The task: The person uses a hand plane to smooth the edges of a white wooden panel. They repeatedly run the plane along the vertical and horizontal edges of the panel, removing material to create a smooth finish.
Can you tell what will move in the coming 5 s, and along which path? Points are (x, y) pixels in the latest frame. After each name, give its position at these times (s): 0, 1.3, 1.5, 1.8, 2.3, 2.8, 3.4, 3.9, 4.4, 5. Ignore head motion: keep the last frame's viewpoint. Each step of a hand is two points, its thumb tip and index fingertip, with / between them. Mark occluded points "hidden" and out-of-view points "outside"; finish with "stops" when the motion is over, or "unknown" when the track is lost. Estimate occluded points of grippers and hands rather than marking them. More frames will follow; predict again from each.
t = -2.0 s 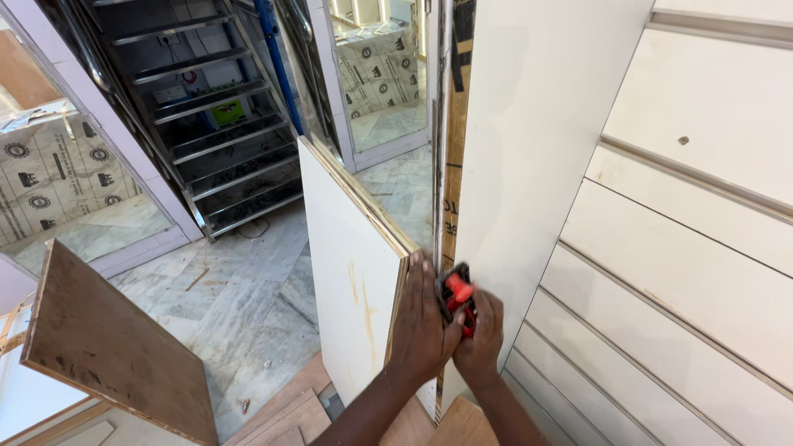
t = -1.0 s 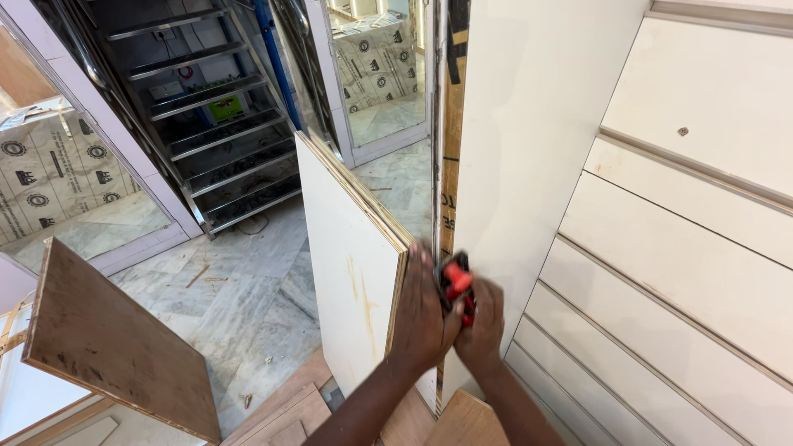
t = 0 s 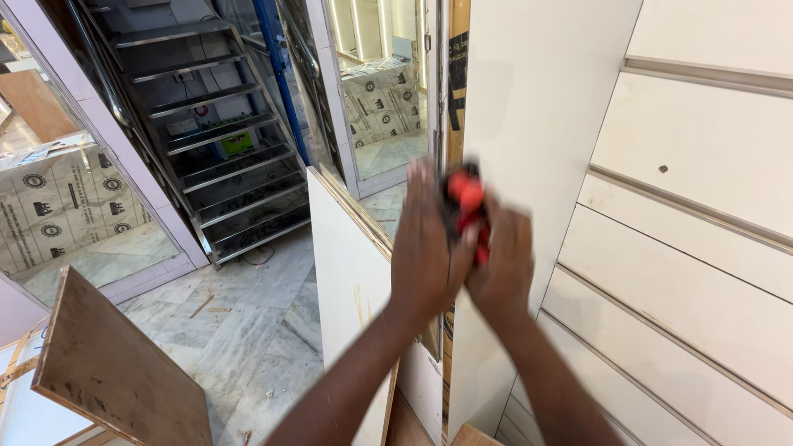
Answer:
red and black hand plane: (467, 213) (475, 64) (477, 84) outside (469, 228) (455, 332) (450, 392) (449, 380) (462, 393) (463, 333)
left hand: (472, 232)/(425, 173) (485, 85)/(423, 12) (489, 107)/(428, 44) (489, 5)/outside (470, 261)/(418, 188) (449, 349)/(423, 325) (445, 403)/(434, 398) (445, 391)/(431, 392) (458, 407)/(449, 409) (460, 362)/(464, 358)
right hand: (472, 228)/(492, 192) (479, 82)/(501, 28) (483, 106)/(503, 53) outside (449, 251)/(487, 211) (447, 346)/(467, 316) (444, 400)/(465, 378) (448, 392)/(459, 368) (469, 390)/(469, 382) (442, 340)/(471, 323)

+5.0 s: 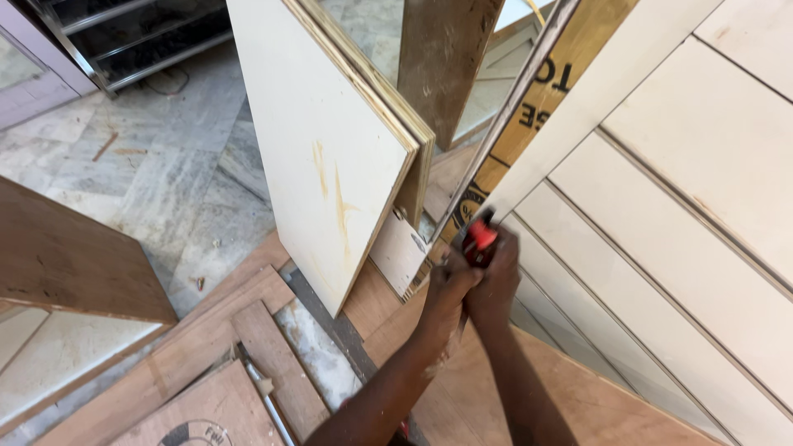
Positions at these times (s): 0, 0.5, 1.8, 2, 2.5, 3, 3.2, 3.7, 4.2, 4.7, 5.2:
red and black hand plane: (477, 242) (452, 297) (429, 268) (443, 246) (501, 124) (446, 359) (430, 384) (423, 378) (423, 306) (421, 260) (445, 176)
left hand: (471, 278)/(470, 268) (449, 311)/(453, 303) (423, 292)/(429, 284) (439, 272)/(441, 264) (466, 230)/(481, 201) (392, 355)/(392, 319) (407, 353)/(406, 311) (421, 226)/(397, 238) (401, 257)/(398, 240) (425, 272)/(398, 275) (435, 204)/(409, 216)
right hand: (452, 252)/(491, 232) (430, 301)/(460, 283) (415, 277)/(443, 257) (421, 252)/(460, 230) (456, 164)/(539, 113) (466, 333)/(444, 338) (444, 355)/(420, 362) (433, 346)/(418, 369) (412, 315)/(432, 293) (414, 274)/(437, 244) (437, 210)/(480, 171)

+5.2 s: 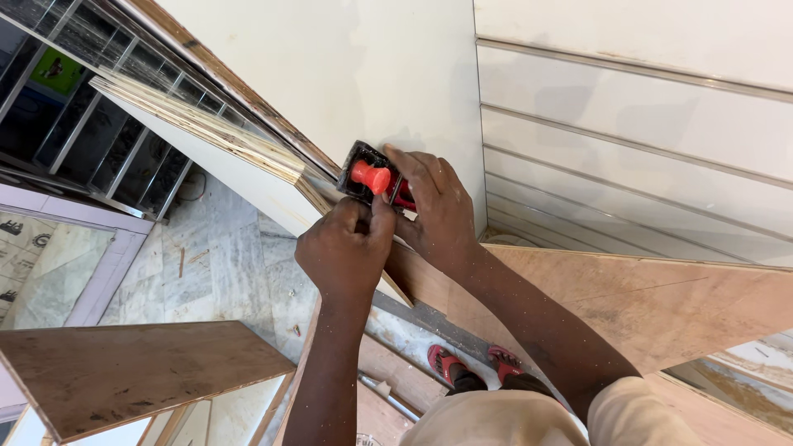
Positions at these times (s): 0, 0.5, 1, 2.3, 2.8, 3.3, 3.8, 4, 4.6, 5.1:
red and black hand plane: (378, 180) (429, 254) (363, 179) (496, 270) (508, 325) (492, 315) (517, 313) (523, 320) (470, 277) (492, 263)
left hand: (383, 208)/(371, 229) (425, 257)/(414, 272) (351, 199)/(344, 233) (395, 240)/(396, 262) (457, 310)/(457, 297) (454, 284)/(458, 269) (453, 241)/(458, 223) (454, 274)/(456, 263) (460, 298)/(460, 284) (478, 310)/(465, 266)
right hand: (391, 212)/(401, 161) (425, 270)/(434, 232) (366, 219)/(381, 151) (505, 236)/(486, 247) (513, 300)/(492, 314) (494, 287)/(481, 305) (525, 291)/(511, 308) (534, 297)/(520, 313) (475, 250)/(472, 271) (492, 248)/(484, 262)

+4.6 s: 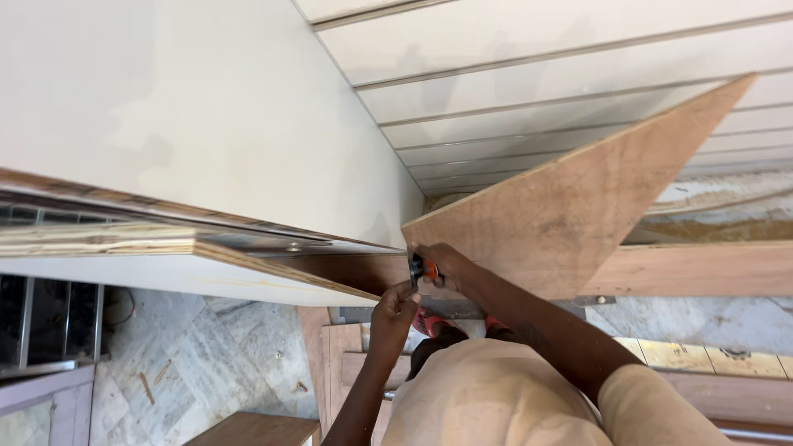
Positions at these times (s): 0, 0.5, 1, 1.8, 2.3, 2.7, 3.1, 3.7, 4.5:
red and black hand plane: (421, 269) (436, 245) (420, 233) (426, 243) (424, 244) (434, 244) (436, 237) (433, 244) (436, 250)
left hand: (420, 295)/(414, 281) (442, 299)/(412, 261) (451, 275)/(405, 245) (459, 296)/(412, 261) (455, 303)/(412, 263) (452, 298)/(410, 262) (459, 303)/(418, 263) (452, 306)/(418, 265) (451, 291)/(427, 264)
right hand: (415, 240)/(420, 261) (429, 230)/(428, 247) (437, 207)/(433, 217) (439, 208)/(436, 226) (440, 208)/(438, 225) (447, 208)/(442, 224) (452, 208)/(451, 218) (456, 210)/(454, 223) (457, 215)/(455, 228)

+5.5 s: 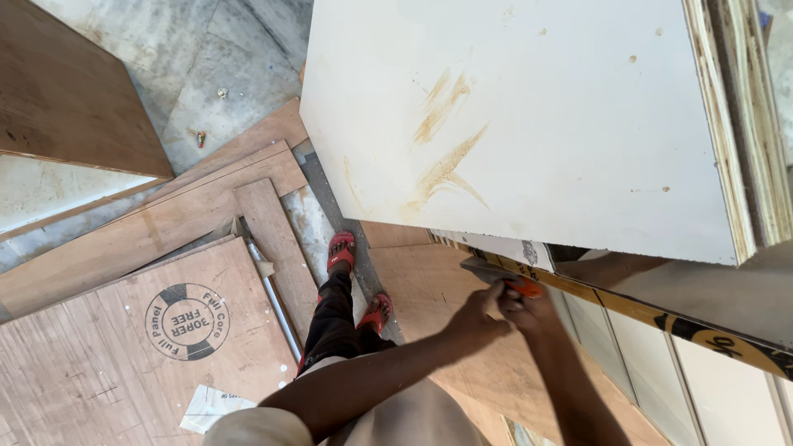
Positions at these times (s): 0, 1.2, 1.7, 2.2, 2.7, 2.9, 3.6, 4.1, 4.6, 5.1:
red and black hand plane: (502, 278) (472, 276) (490, 282) (482, 279) (455, 277) (473, 279) (450, 265) (447, 267) (535, 288) (441, 256)
left hand: (515, 327)/(504, 278) (488, 307)/(473, 275) (503, 327)/(489, 284) (499, 321)/(483, 277) (474, 309)/(460, 278) (488, 322)/(472, 280) (459, 307)/(453, 263) (459, 302)/(450, 265) (519, 352)/(521, 295) (448, 292)/(442, 253)
right hand: (516, 272)/(510, 279) (480, 268)/(474, 274) (505, 278)/(495, 285) (498, 276)/(491, 282) (469, 270)/(459, 275) (488, 277)/(476, 281) (468, 258)/(459, 261) (466, 259)/(454, 267) (553, 280)/(536, 288) (455, 246)/(445, 252)

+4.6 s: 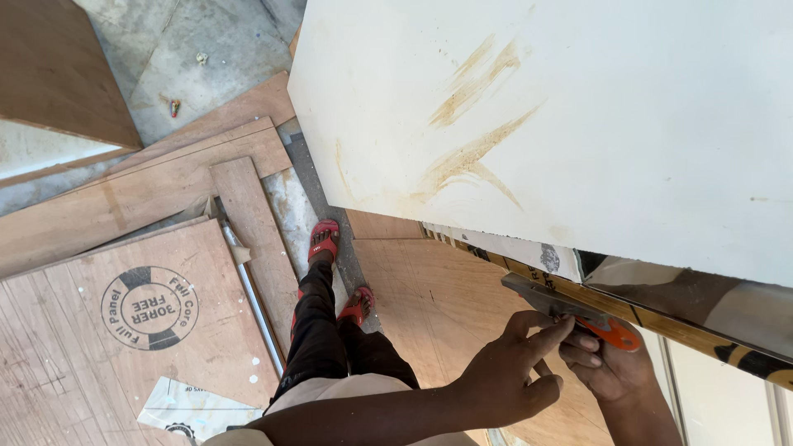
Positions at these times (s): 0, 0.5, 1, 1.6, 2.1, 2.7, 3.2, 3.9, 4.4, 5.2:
red and black hand plane: (570, 311) (464, 260) (512, 289) (459, 286) (439, 301) (429, 266) (440, 226) (476, 218) (484, 228) (478, 225)
left hand: (546, 382)/(555, 316) (467, 300)/(466, 257) (502, 345)/(505, 292) (454, 325)/(459, 300) (434, 268)/(447, 258) (407, 154)/(426, 146) (414, 240)/(408, 237) (461, 254)/(467, 251) (475, 266)/(491, 254) (464, 276)/(488, 239)
right hand: (590, 304)/(569, 310) (480, 252)/(468, 257) (531, 282)/(517, 287) (472, 281)/(455, 282) (463, 298)/(438, 297) (447, 267)/(434, 260) (462, 224)/(444, 225) (482, 212)/(467, 225) (485, 221)/(468, 230) (477, 221)/(463, 231)

